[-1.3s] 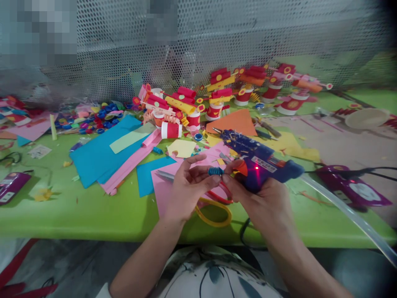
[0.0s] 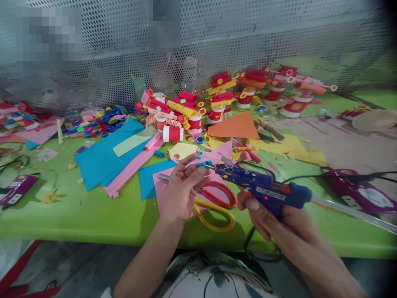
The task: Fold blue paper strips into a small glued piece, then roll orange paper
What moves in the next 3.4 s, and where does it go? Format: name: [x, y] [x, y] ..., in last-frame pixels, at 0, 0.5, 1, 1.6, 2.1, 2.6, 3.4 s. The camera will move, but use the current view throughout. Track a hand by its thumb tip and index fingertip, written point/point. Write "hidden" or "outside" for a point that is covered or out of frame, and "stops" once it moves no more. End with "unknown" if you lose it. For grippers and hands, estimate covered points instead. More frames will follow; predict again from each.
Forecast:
blue hot glue gun: [263, 185] [264, 184] [266, 186] [268, 186] [270, 187] stops
right hand: [245, 200]/[240, 203] [246, 199]/[244, 206] [246, 202]/[246, 209] [248, 200]/[246, 210] [248, 203]/[247, 209] [248, 201]/[251, 212] [249, 207]/[250, 211]

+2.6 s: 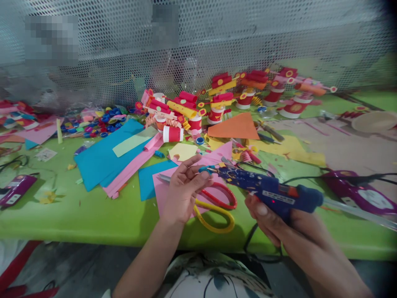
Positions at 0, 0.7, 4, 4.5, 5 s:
blue hot glue gun: [272, 189] [272, 190] hidden [281, 169] [272, 171]
small folded blue paper piece: [205, 170] [205, 170] [208, 168] [215, 176] [216, 179]
left hand: [208, 172]/[200, 157] [208, 172]/[200, 156] [207, 170]/[200, 157] [213, 176]/[209, 160] [218, 181]/[213, 162]

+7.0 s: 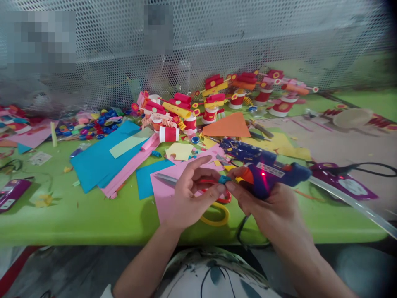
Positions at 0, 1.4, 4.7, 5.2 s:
left hand: [223, 188]/[211, 159] [214, 180]/[205, 158] [158, 154]/[154, 147] [161, 151]/[161, 148]

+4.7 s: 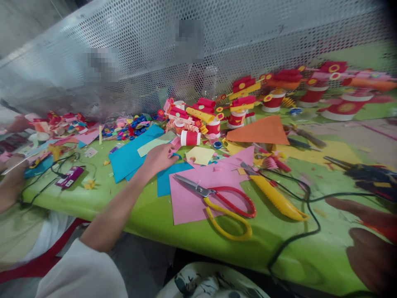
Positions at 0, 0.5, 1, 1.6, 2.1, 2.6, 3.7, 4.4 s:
blue hot glue gun: hidden hidden [386, 196] [283, 173] [285, 173] [290, 171] [302, 167] [341, 209]
small folded blue paper piece: [176, 156] [180, 151] [231, 164] [241, 183] [239, 182] [238, 181] [231, 177] [227, 167]
left hand: [178, 156]/[175, 150] [181, 153]/[182, 152] [222, 165]/[226, 156] [233, 187]/[242, 178] [231, 194]/[239, 168] [238, 189]/[233, 170] [230, 184]/[225, 177] [223, 169]/[226, 164]

